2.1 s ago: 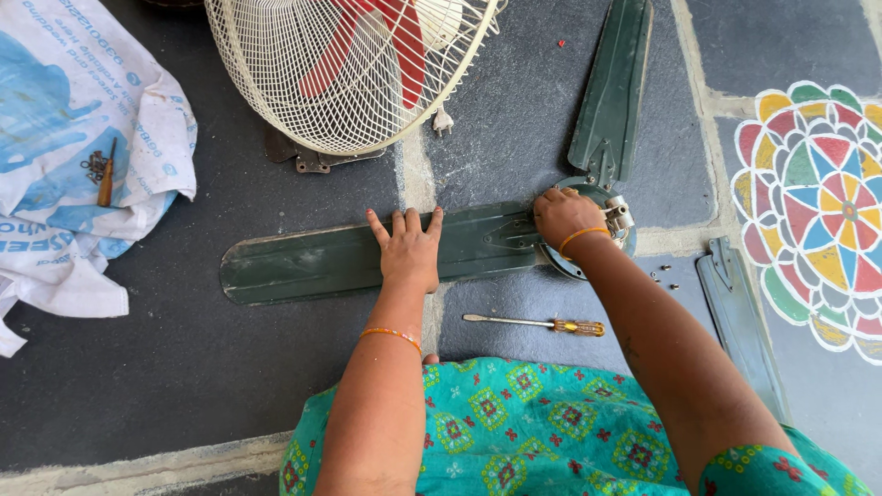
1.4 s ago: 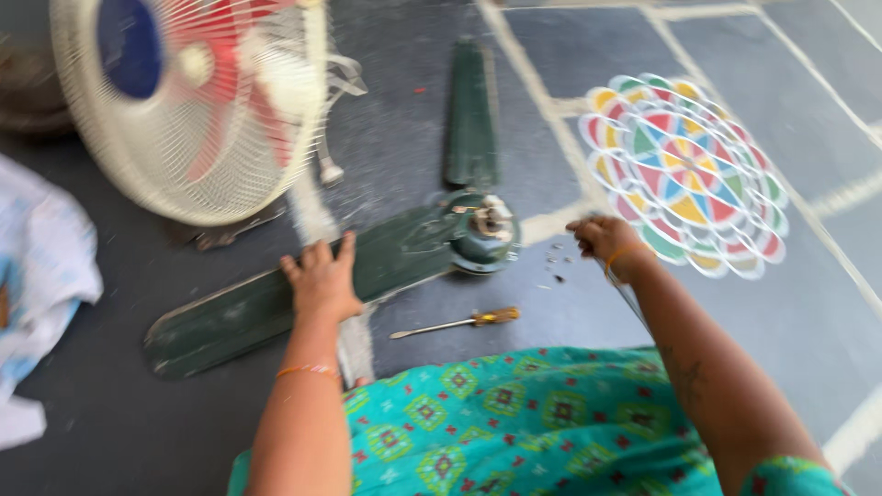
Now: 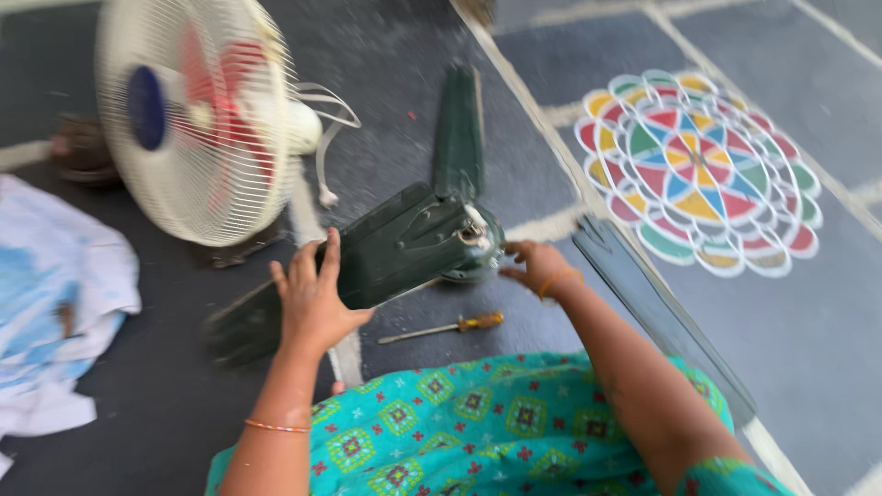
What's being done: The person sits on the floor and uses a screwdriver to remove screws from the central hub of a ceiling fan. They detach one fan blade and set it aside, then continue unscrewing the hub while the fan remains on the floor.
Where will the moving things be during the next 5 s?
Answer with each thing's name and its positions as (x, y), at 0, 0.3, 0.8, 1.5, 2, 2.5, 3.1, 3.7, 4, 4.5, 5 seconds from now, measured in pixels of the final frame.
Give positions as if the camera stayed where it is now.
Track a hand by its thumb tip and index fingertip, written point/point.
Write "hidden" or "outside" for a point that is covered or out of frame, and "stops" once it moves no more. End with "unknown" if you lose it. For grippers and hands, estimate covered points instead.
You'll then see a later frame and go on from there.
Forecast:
green fan blade with white pattern: (356, 273) (333, 229) (366, 180) (552, 85) (647, 281) (641, 294) (647, 269) stops
green ceiling fan hub with one blade: (470, 241) (470, 241) (470, 241) (470, 241) (470, 241) (470, 241) (470, 241) (470, 241) (470, 241) (470, 241) (459, 204)
yellow-handled screwdriver: (452, 328) (452, 328) (452, 328) (452, 328) (452, 328) (452, 328) (452, 328) (452, 328) (452, 328) (436, 316) (518, 199)
left hand: (371, 313)/(330, 228) (409, 301)/(269, 234) (575, 334)/(494, 175) (391, 280)/(316, 191) (335, 303)/(261, 274) (318, 319)/(240, 289) (258, 267)/(70, 187) (337, 178)/outside (427, 264)/(449, 163) (338, 300)/(341, 242) (452, 193)/(434, 192)
right hand: (502, 275)/(503, 246) (464, 324)/(463, 240) (553, 338)/(533, 209) (654, 248)/(717, 163) (666, 340)/(707, 303) (657, 349)/(700, 316) (726, 275)/(777, 238) (633, 184)/(654, 113) (472, 280)/(475, 250) (468, 319)/(466, 303) (523, 187)/(521, 184)

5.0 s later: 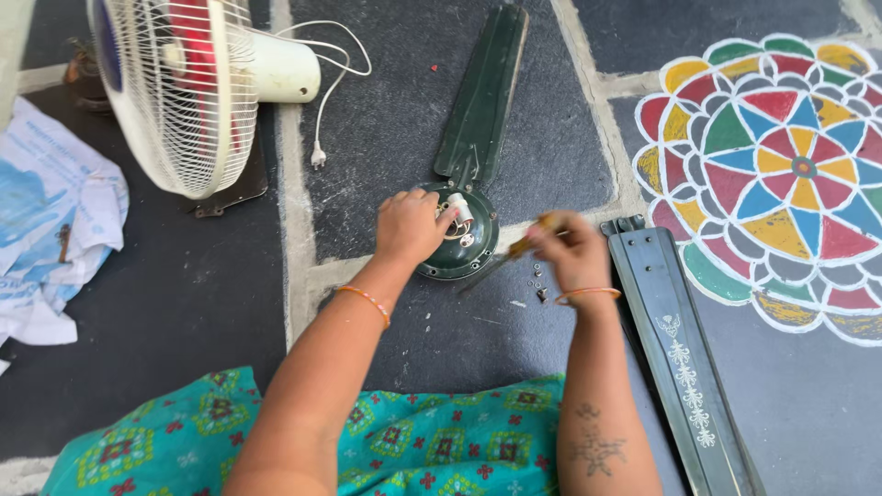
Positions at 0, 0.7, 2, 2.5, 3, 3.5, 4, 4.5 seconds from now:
green ceiling fan hub with one blade: (452, 231) (456, 230) (440, 301) (440, 307) (435, 293) (435, 269) stops
yellow-handled screwdriver: (513, 252) (575, 208) (577, 212) (562, 224) (504, 243) (508, 221) (476, 200) (490, 204)
left hand: (452, 214)/(435, 206) (452, 216)/(447, 213) (434, 299)/(439, 290) (464, 318)/(454, 302) (460, 300)/(454, 290) (458, 278)/(454, 267) stops
right hand: (531, 230)/(536, 222) (619, 208)/(623, 202) (616, 207)/(624, 202) (609, 203)/(614, 196) (523, 221)/(539, 209) (537, 213)/(553, 201) (489, 190)/(507, 160) (505, 191)/(522, 160)

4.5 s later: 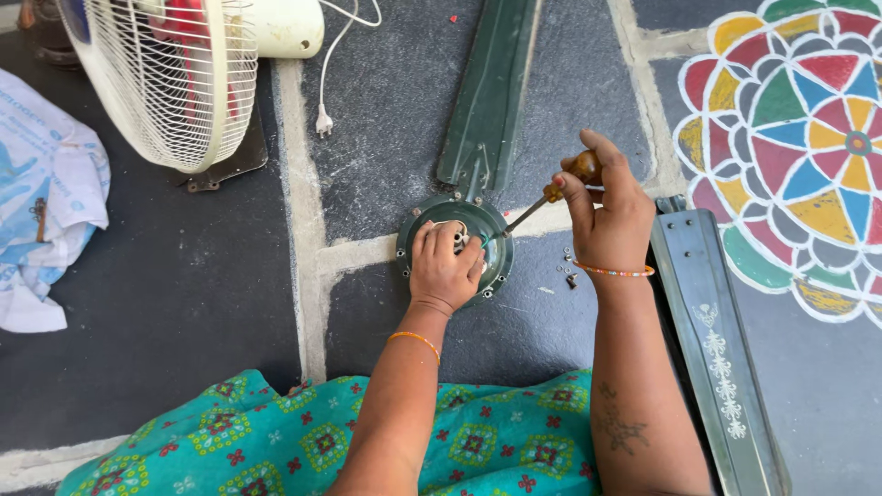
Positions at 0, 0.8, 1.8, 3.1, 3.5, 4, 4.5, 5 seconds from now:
right hand: (559, 173)/(585, 135) (558, 175)/(583, 138) (539, 179)/(564, 134) (537, 175)/(551, 137) (533, 177)/(555, 140) (543, 180)/(559, 144) (545, 178)/(554, 166) (552, 170)/(565, 146)

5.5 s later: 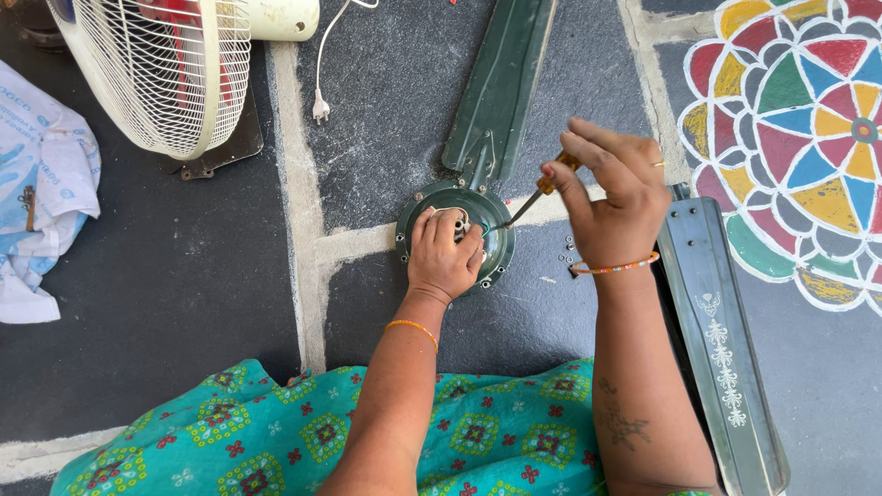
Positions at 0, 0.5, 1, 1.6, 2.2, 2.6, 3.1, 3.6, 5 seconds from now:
right hand: (556, 163)/(567, 137) (569, 151)/(578, 137) (563, 156)/(572, 148) (560, 159)/(570, 154) (556, 160)/(583, 142) (569, 164)/(588, 150) (556, 162)/(580, 148) (568, 153)/(583, 139) (580, 162)/(586, 137)

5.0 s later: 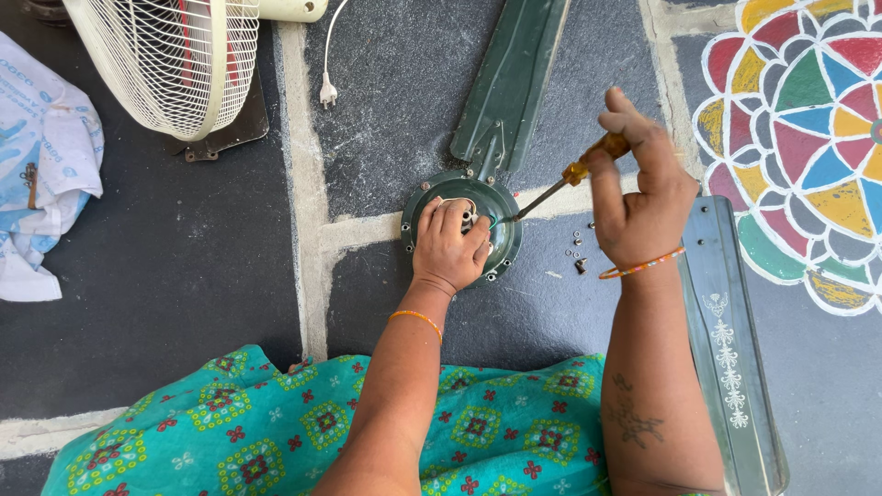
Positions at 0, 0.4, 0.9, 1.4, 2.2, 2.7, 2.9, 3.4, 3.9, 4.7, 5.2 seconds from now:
yellow-handled screwdriver: (569, 176) (566, 175) (622, 154) (560, 155) (537, 168) stops
small metal screw: (513, 218) (513, 218) (513, 218) (513, 218) (515, 215) (571, 195) (594, 187) hidden hidden hidden hidden
right hand: (597, 153)/(605, 127) (598, 153)/(616, 131) (668, 139)/(688, 137) (560, 188)/(569, 184) (515, 220)/(522, 212) (523, 205)/(522, 197) (597, 187)/(597, 177) (619, 217)/(618, 216) (519, 220)/(536, 221) (609, 228)/(624, 229) (539, 204)/(564, 201)

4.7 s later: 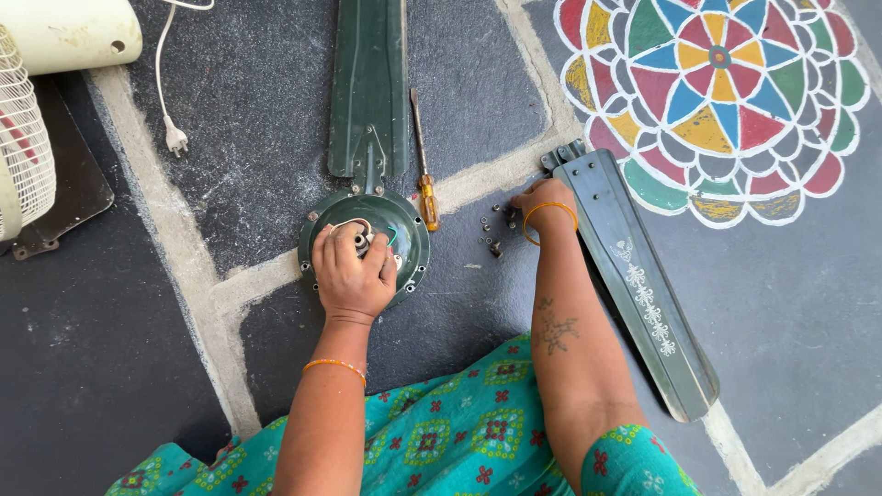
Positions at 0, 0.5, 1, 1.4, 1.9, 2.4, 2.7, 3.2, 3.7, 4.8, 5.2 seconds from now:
yellow-handled screwdriver: (423, 168) (423, 168) (450, 150) (520, 143) (540, 158) (516, 153) (441, 195) (425, 202) (415, 206) (408, 219) (411, 217)
left hand: (388, 250)/(383, 237) (390, 252)/(387, 236) (384, 265)/(379, 244) (382, 265)/(384, 251) (374, 272)/(381, 255) (399, 271)/(374, 234) stops
right hand: (512, 202)/(527, 199) (437, 197)/(462, 188) (473, 160)/(486, 159) (568, 120)/(576, 117) (586, 103)/(594, 99) (526, 126)/(553, 88) (451, 158)/(480, 119) (440, 160)/(474, 129) (439, 166)/(472, 131) (418, 201)/(451, 174) (418, 200)/(450, 177)

